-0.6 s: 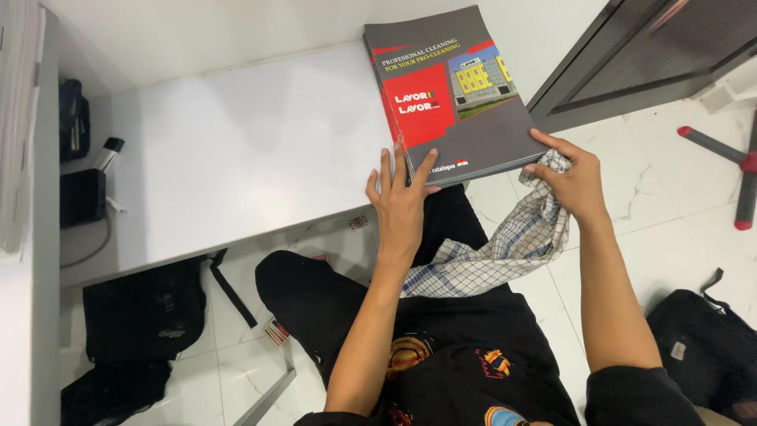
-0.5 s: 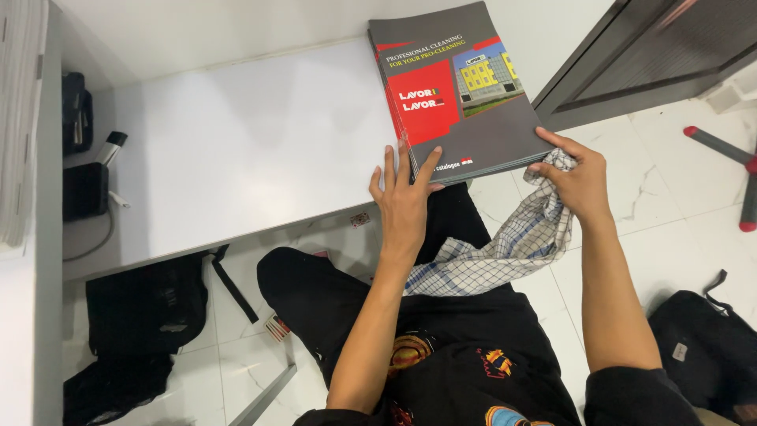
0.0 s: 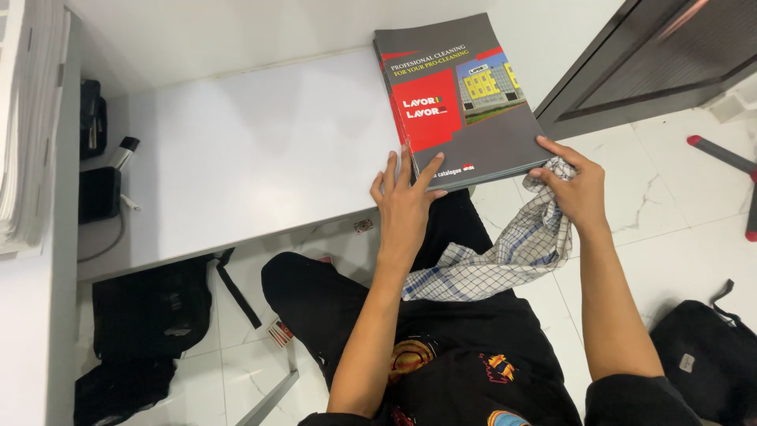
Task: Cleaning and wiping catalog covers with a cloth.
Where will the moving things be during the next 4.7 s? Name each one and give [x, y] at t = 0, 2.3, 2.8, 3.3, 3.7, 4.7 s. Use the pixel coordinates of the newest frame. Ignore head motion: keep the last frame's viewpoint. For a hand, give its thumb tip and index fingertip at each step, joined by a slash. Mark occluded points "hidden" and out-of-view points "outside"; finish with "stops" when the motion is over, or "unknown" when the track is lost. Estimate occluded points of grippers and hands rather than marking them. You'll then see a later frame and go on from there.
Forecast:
white checkered cloth: [516, 246] hidden hidden [346, 260] [350, 323] [306, 261]
single gray and red Lavor catalog: hidden hidden hidden [278, 129] [240, 215] [283, 183]
left hand: [441, 190]/[438, 154] [214, 340]/[209, 314] [211, 335]/[209, 312] [212, 372]/[174, 312] [259, 270]/[245, 258] [232, 242]/[202, 231]

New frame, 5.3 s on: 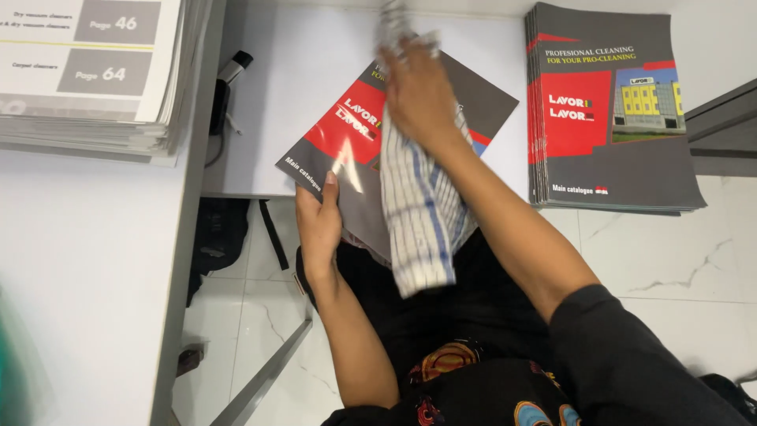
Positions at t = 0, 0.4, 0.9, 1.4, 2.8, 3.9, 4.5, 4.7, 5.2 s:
white checkered cloth: [416, 189] [396, 202] [401, 241] [427, 193] [403, 193] [427, 264] [486, 235] [430, 251] [413, 188]
single gray and red Lavor catalog: [390, 148] [401, 135] [390, 139] [380, 136] [379, 133] [395, 130] [406, 154] [392, 135] [379, 140]
left hand: [332, 177]/[321, 157] [329, 176]/[326, 164] [325, 178]/[322, 167] [320, 180]/[318, 169] [319, 175]/[318, 166] [325, 179]/[320, 170] [387, 237]/[418, 205] [389, 240]/[398, 213] [390, 246]/[395, 219]
right hand: [383, 88]/[375, 59] [357, 133]/[326, 111] [382, 136]/[352, 111] [411, 131]/[399, 97] [358, 108]/[334, 81] [398, 266]/[379, 250] [501, 167]/[491, 127] [366, 171]/[339, 150] [342, 118]/[324, 96]

